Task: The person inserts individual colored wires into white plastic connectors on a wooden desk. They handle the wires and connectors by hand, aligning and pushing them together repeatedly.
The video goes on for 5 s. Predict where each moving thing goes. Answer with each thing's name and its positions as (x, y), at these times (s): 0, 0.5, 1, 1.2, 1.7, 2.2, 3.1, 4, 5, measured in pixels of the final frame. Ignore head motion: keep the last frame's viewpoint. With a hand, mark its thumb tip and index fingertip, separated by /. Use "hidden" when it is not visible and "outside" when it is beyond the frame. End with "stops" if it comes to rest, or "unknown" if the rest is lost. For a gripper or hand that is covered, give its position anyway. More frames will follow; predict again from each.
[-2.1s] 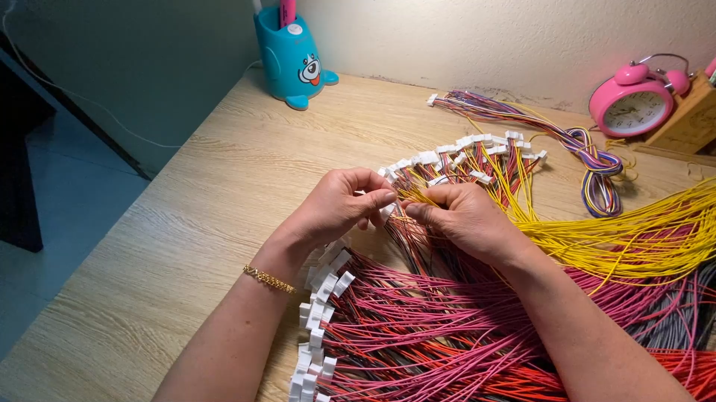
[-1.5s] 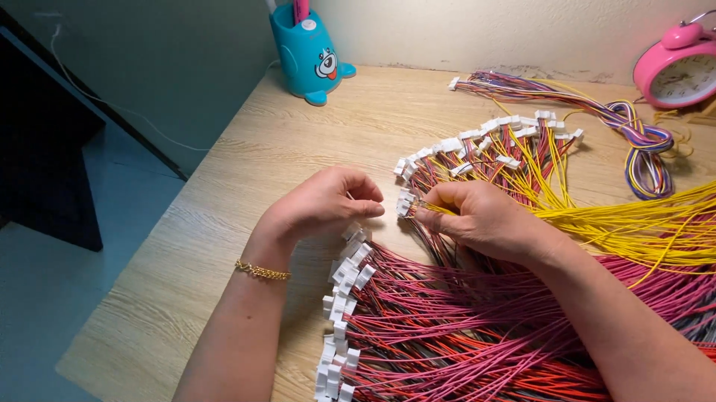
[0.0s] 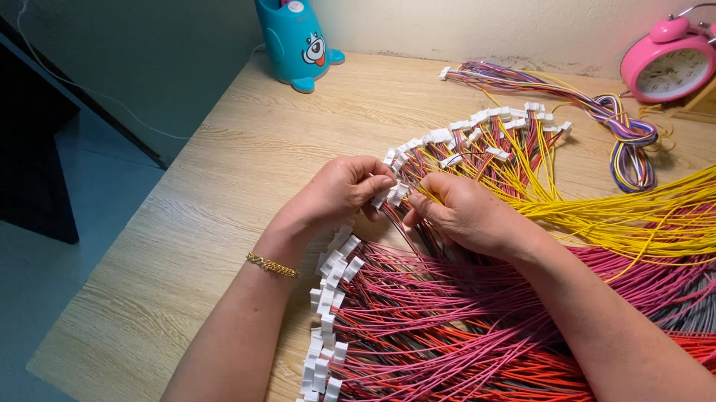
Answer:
bunch of yellow wires: (427, 194) (422, 200) (426, 200) (427, 198) (427, 198) (429, 198) (428, 198) (438, 174) (420, 200)
white connector with wires: (379, 200) (387, 196) (389, 194) (391, 193) (391, 193) (391, 193) (394, 192) (392, 193) (393, 200)
left hand: (392, 184)/(397, 186) (391, 183)/(402, 179) (393, 183)/(402, 178) (394, 183)/(404, 176) (392, 183)/(403, 176) (392, 182)/(403, 177) (396, 180)/(404, 172) (399, 178)/(408, 171) (364, 212)/(355, 207)
right hand: (410, 198)/(411, 220) (407, 202)/(406, 203) (414, 203)/(414, 201) (414, 201)/(416, 199) (414, 201)/(415, 199) (415, 200)/(417, 199) (415, 200)/(417, 198) (424, 182)/(425, 193) (403, 206)/(407, 218)

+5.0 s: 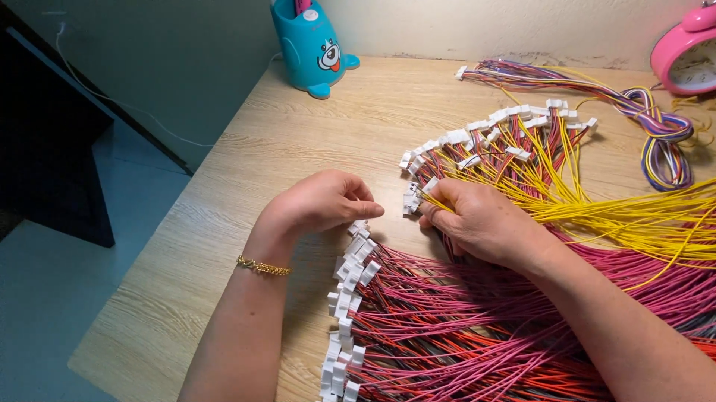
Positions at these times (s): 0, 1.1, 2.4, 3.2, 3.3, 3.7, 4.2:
bunch of yellow wires: (437, 203) (438, 204) (441, 194) (442, 198) (441, 197) (445, 191) (455, 176)
white connector with wires: (359, 227) (375, 202) (406, 193) (415, 193) (416, 194) (418, 189) (411, 208)
left hand: (381, 216)/(372, 212) (379, 197)/(388, 193) (404, 191)/(417, 182) (416, 193)/(426, 184) (416, 194)/(426, 183) (419, 188)/(428, 178) (409, 179)/(419, 161)
right hand: (420, 210)/(424, 222) (425, 208)/(426, 220) (432, 192)/(426, 202) (431, 205)/(429, 202) (431, 205)/(430, 202) (433, 194)/(430, 200) (433, 179)/(429, 193)

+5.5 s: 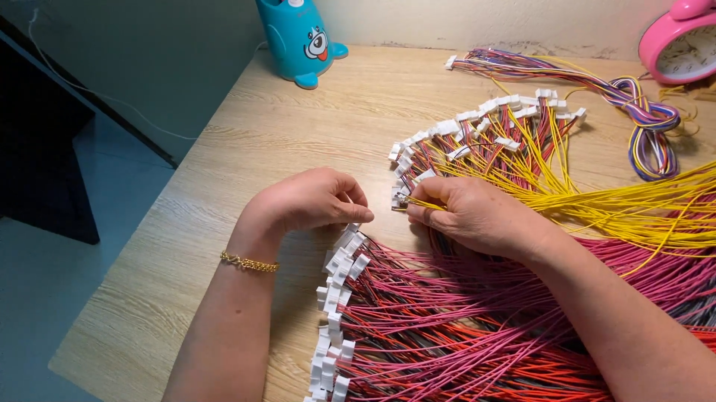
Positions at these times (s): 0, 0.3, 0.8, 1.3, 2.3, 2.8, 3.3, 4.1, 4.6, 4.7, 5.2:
bunch of yellow wires: (427, 204) (429, 203) (428, 203) (428, 203) (427, 194) (430, 193) (428, 197) (430, 190) (415, 202) (418, 206) (432, 206)
white connector with wires: (351, 230) (358, 223) (357, 212) (370, 208) (388, 183) (392, 184) (397, 184) (404, 182) (397, 195) (399, 200) hidden
left hand: (371, 222)/(365, 214) (355, 221)/(370, 217) (359, 216)/(374, 219) (374, 211)/(387, 203) (385, 189)/(400, 171) (390, 187)/(405, 169) (397, 188)/(408, 170) (404, 190)/(415, 169) (403, 180)/(408, 155) (400, 183)/(405, 154) (380, 220)/(375, 225)
right hand: (418, 210)/(414, 216) (417, 209)/(413, 215) (419, 207)/(415, 216) (417, 209)/(415, 217) (415, 200)/(410, 209) (414, 197)/(414, 196) (414, 201)/(418, 196) (415, 194)/(415, 192) (405, 204)/(401, 208) (404, 212)/(411, 215) (417, 225)/(429, 203)

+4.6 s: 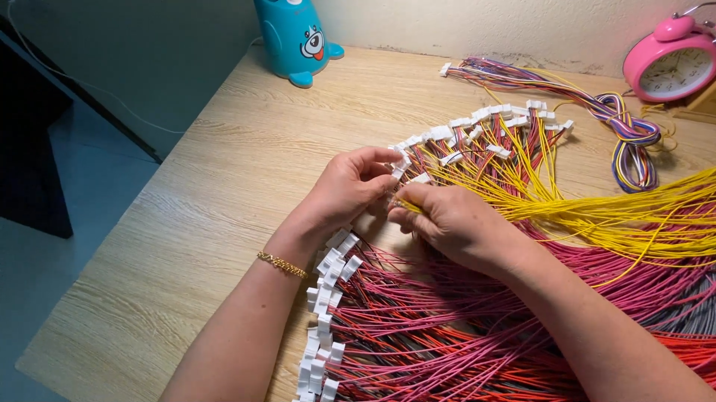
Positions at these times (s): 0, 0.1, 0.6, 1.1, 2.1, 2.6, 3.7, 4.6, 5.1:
bunch of yellow wires: (411, 207) (413, 211) (426, 211) (440, 209) (427, 197) stops
white connector with wires: hidden hidden (350, 244) (366, 248) (394, 190) (396, 187) (392, 188) (394, 190) (400, 189)
left hand: (398, 185)/(404, 160) (395, 187)/(401, 158) (375, 223)/(369, 228) (366, 242)/(378, 229) (393, 201)/(395, 175) (395, 196)/(400, 170) (391, 197)/(396, 174) (395, 198)/(399, 174) (400, 198)/(403, 173)
right hand: (401, 208)/(396, 212) (399, 216)/(406, 219) (412, 230)/(423, 208) (419, 224)/(419, 218) (418, 208)/(414, 207) (416, 203)/(414, 207) (413, 198)/(413, 205) (415, 199)/(416, 206) (415, 199)/(414, 200)

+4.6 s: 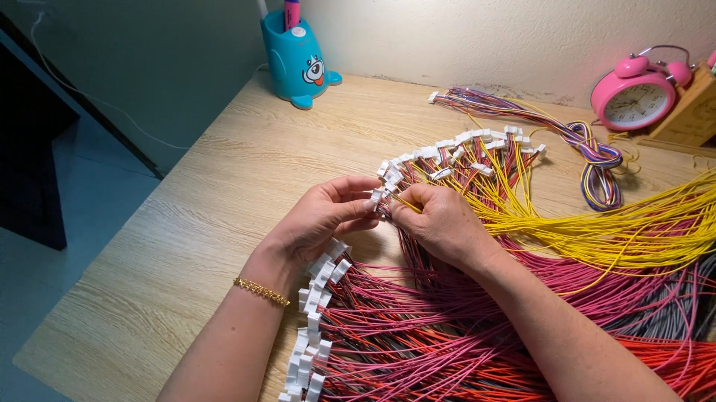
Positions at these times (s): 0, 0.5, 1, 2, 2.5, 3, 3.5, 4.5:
bunch of yellow wires: (406, 202) (404, 206) (408, 195) (394, 245) (395, 239) (389, 215) (400, 212) (397, 219)
white connector with wires: hidden hidden hidden (339, 247) (338, 250) (360, 227) (369, 231) (369, 223)
left hand: (376, 205)/(380, 184) (381, 206)/(385, 184) (380, 200)/(382, 178) (359, 224)/(363, 222) (359, 237)/(363, 241) (374, 213)/(383, 220) (379, 216)/(384, 214) (369, 226)/(378, 212)
right hand: (395, 207)/(396, 214) (394, 206)/(394, 208) (396, 197)/(393, 205) (391, 254)/(397, 250) (386, 248)/(388, 250) (390, 220)/(391, 229) (387, 221)/(387, 221) (391, 230)/(395, 231)

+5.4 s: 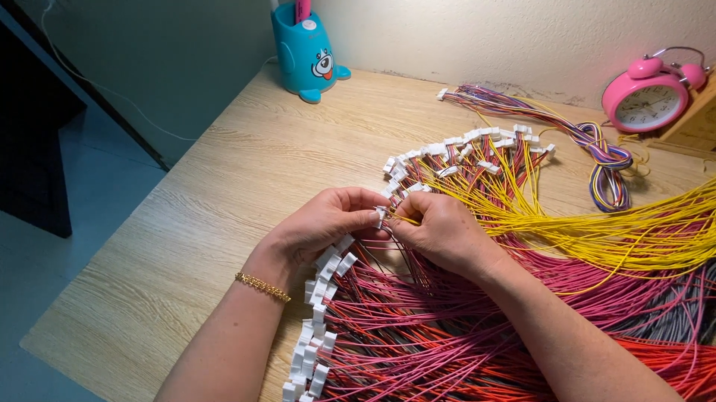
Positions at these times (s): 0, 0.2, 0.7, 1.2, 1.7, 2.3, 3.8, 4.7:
bunch of yellow wires: (405, 219) (405, 218) (408, 202) (408, 188) (397, 241) (407, 229) (408, 226) (407, 203)
white connector with wires: hidden hidden hidden hidden hidden (363, 210) (368, 232) (367, 229)
left hand: (382, 219)/(391, 205) (386, 220)/(396, 204) (384, 220)/(393, 203) (382, 217)/(389, 200) (375, 211)/(389, 194) (366, 220)/(367, 207) (368, 222)/(373, 218) (382, 218)/(374, 208)
right hand: (392, 223)/(398, 224) (392, 221)/(395, 221) (404, 214)/(399, 215) (403, 197)/(397, 201) (391, 252)/(394, 255) (398, 236)/(408, 238) (393, 236)/(402, 248) (399, 211)/(398, 222)

